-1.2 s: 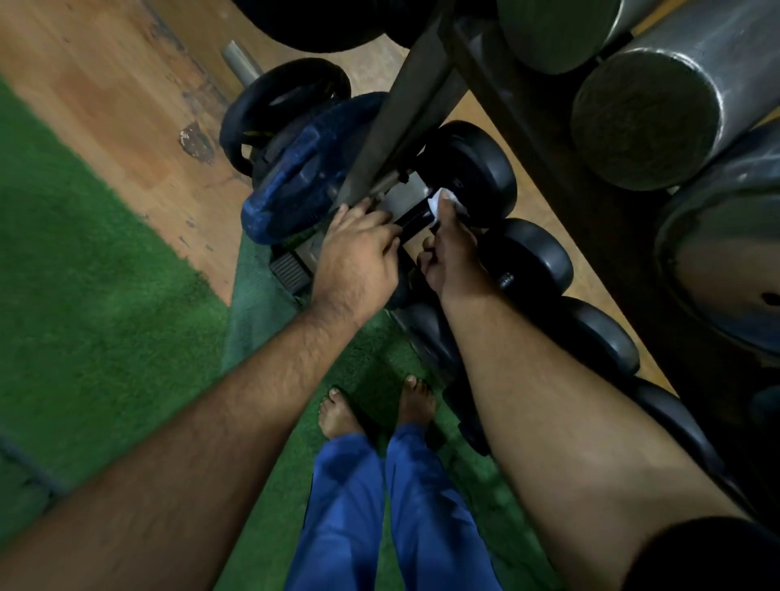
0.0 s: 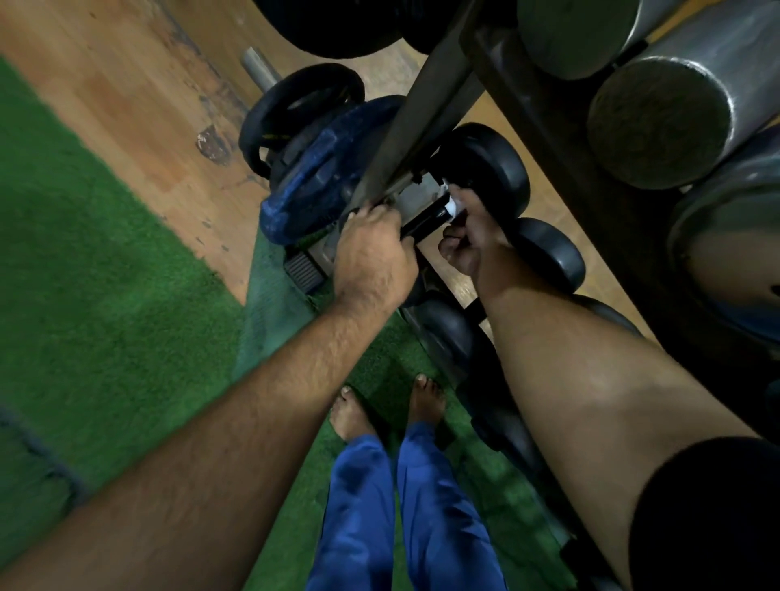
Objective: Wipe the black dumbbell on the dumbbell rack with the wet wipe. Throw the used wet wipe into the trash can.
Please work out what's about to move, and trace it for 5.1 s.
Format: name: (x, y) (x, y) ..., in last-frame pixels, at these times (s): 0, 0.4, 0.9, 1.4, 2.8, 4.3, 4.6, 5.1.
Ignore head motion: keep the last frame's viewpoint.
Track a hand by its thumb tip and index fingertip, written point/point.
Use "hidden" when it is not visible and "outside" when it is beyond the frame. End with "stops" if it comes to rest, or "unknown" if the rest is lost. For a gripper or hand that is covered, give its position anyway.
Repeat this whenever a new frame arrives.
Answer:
white wet wipe: (453, 205) (445, 219) (434, 238) (436, 203) hidden hidden hidden hidden
left hand: (408, 234)/(397, 224) (401, 242)/(391, 214) (397, 248)/(379, 206) (413, 234)/(400, 214) unknown
right hand: (451, 190)/(453, 206) (410, 216)/(406, 232) (411, 250)/(423, 256) (427, 210)/(429, 222) unknown

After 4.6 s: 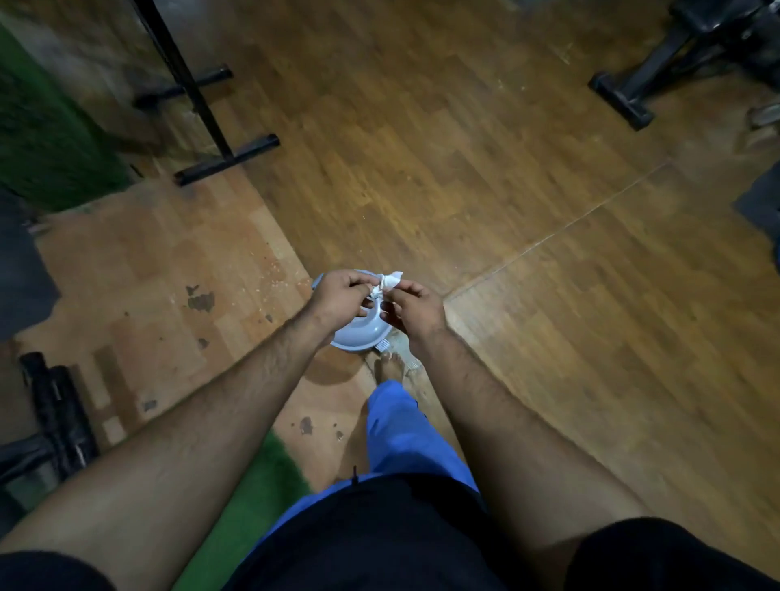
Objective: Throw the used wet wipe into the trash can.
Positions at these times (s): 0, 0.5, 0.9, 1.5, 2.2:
white wet wipe: (385, 285) (375, 211) (368, 212) (380, 265) (369, 289)
round gray trash can lid: (353, 317) (353, 317) (353, 317) (323, 286) (330, 293)
left hand: (365, 287)/(379, 285) (362, 218)/(367, 213) (356, 218)/(361, 214) (359, 262)/(349, 250) (353, 268)/(349, 262)
right hand: (387, 294)/(387, 287) (374, 219)/(372, 216) (369, 222)/(367, 221) (376, 274)/(380, 269) (364, 293)/(369, 287)

